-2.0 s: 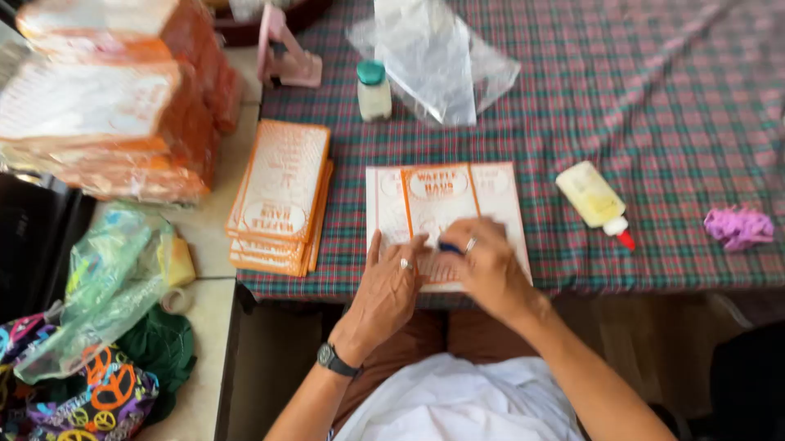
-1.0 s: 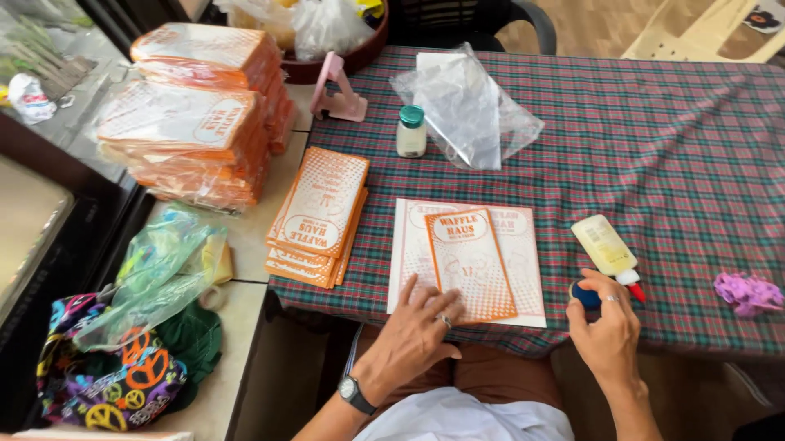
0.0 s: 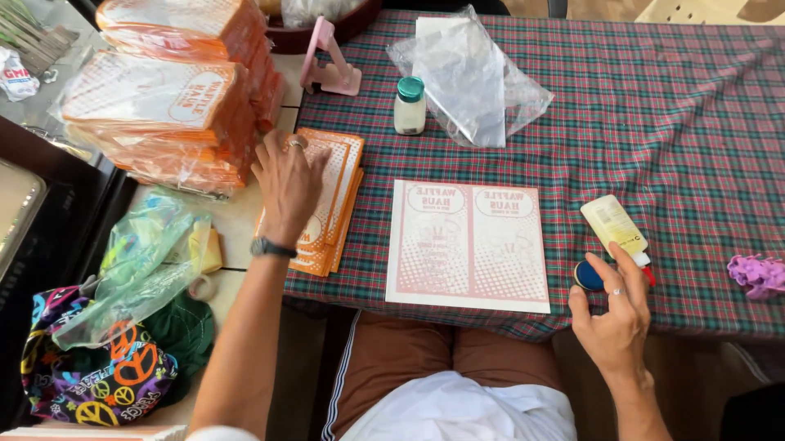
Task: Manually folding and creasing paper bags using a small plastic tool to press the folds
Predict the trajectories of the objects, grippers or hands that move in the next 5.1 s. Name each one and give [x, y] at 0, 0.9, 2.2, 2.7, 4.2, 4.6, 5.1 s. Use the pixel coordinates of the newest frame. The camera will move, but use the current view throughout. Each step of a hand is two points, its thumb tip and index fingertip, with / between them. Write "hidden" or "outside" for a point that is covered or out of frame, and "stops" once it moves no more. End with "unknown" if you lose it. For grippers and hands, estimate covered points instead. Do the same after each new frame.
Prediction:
folded orange and white Waffle Haus paper bag: [321, 186] [304, 192] stops
left hand: [328, 150]/[301, 145] [426, 300]/[423, 295] [428, 291]/[422, 292] [427, 287]/[421, 294] [406, 308]/[395, 295] [414, 306]/[397, 295] [407, 284]/[395, 289]
right hand: [579, 286]/[591, 258] [526, 312]/[527, 301] [530, 305]/[530, 304] [470, 298]/[478, 302] [468, 301]/[473, 300] [469, 293]/[476, 301] [470, 291]/[473, 289]

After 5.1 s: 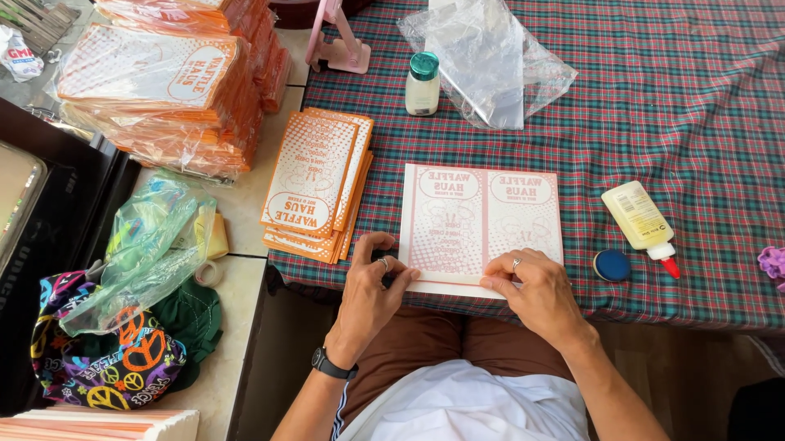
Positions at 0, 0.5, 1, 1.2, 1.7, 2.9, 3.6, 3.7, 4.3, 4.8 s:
left hand: [416, 270]/[404, 276] [416, 269]/[404, 274] [416, 270]/[402, 274] [412, 271]/[396, 266] [416, 285]/[418, 291] [436, 307]/[477, 279] [449, 310]/[491, 278] stops
right hand: [481, 279]/[485, 276] [485, 279]/[488, 278] [487, 280]/[489, 279] [487, 281]/[489, 278] [487, 282]/[488, 278] [485, 286]/[495, 283] [504, 286]/[512, 282] [507, 285]/[513, 280] [525, 289]/[531, 282] [536, 288]/[541, 285]

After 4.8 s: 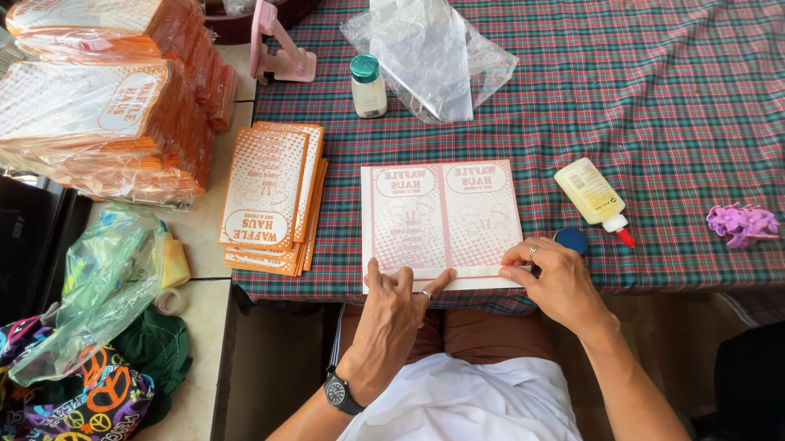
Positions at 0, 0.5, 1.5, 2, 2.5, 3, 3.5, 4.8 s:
round blue plastic cap: [570, 241] [570, 241] [508, 271] [511, 274] [526, 275] [517, 276] [450, 281] [392, 274]
left hand: [415, 303]/[453, 267] [414, 303]/[452, 269] [415, 303]/[450, 268] [418, 304]/[451, 269] [423, 307]/[452, 269] [425, 306]/[451, 269] [406, 309]/[417, 273] [416, 307]/[401, 265]
right hand: [502, 271]/[507, 267] [509, 271]/[514, 260] [498, 282]/[498, 265] [501, 286]/[502, 270] [517, 289]/[520, 271] [507, 286]/[509, 271] [444, 295]/[442, 280] [397, 305]/[391, 251]

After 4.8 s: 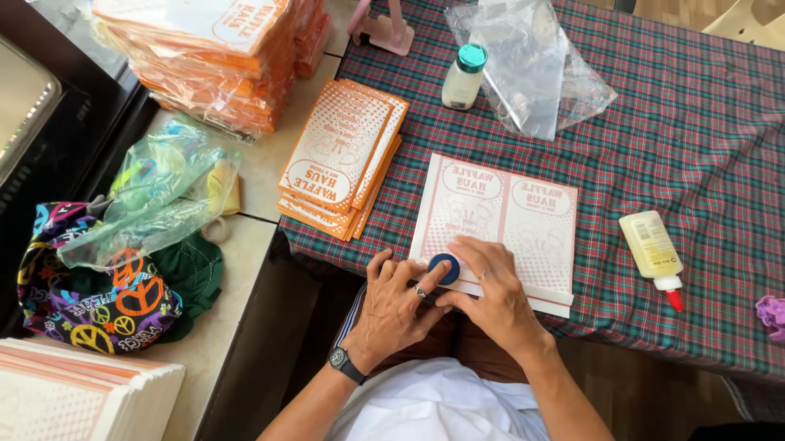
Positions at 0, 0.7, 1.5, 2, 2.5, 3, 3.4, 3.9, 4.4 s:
round blue plastic cap: [443, 268] [433, 267] [382, 250] [386, 244] [380, 241] stops
pale pink printed Waffle Haus paper sheet: [497, 229] [497, 229] [497, 229] [497, 229] [497, 229] [496, 232] [513, 232] [490, 218] [493, 214]
left hand: [446, 307]/[449, 263] [436, 282]/[432, 269] [392, 259]/[385, 246] [393, 251]/[393, 235] [413, 268]/[401, 276] [419, 259]/[408, 273] [442, 272]/[429, 279] [449, 266]/[456, 268] [468, 280]/[465, 287]
right hand: [434, 300]/[447, 247] [469, 294]/[467, 285] [470, 295]/[469, 284] [472, 296]/[471, 285] [463, 303]/[472, 286] [460, 286]/[472, 284] [487, 265]/[474, 280] [528, 273]/[520, 278] [540, 294]/[542, 289]

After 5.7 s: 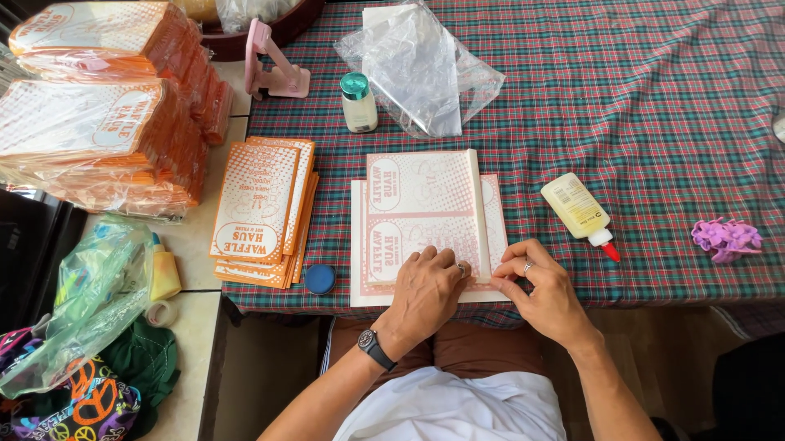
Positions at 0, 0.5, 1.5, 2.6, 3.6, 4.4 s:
left hand: [466, 280]/[463, 277] [466, 277]/[457, 274] [466, 278]/[460, 267] [390, 278]/[380, 277] [380, 275]/[370, 286] [371, 281]/[385, 283]
right hand: [491, 279]/[492, 280] [489, 276]/[495, 283] [487, 277]/[501, 271] [461, 311]/[452, 285] [459, 306]/[448, 283] [445, 302]/[428, 284]

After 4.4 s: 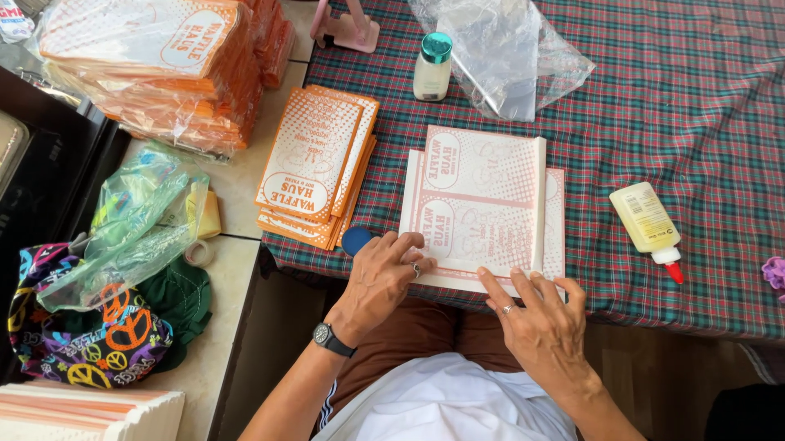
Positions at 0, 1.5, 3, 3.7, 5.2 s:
round blue plastic cap: [356, 241] [449, 267] [362, 250] [492, 274] [552, 150]
left hand: [419, 257]/[433, 262] [460, 282]/[467, 263] [385, 251]/[384, 236] [480, 300]/[473, 273] [503, 298]/[515, 293]
right hand: [494, 293]/[480, 272] [499, 297]/[482, 274] [559, 308]/[528, 268] [487, 282]/[497, 277] [527, 154]/[551, 155]

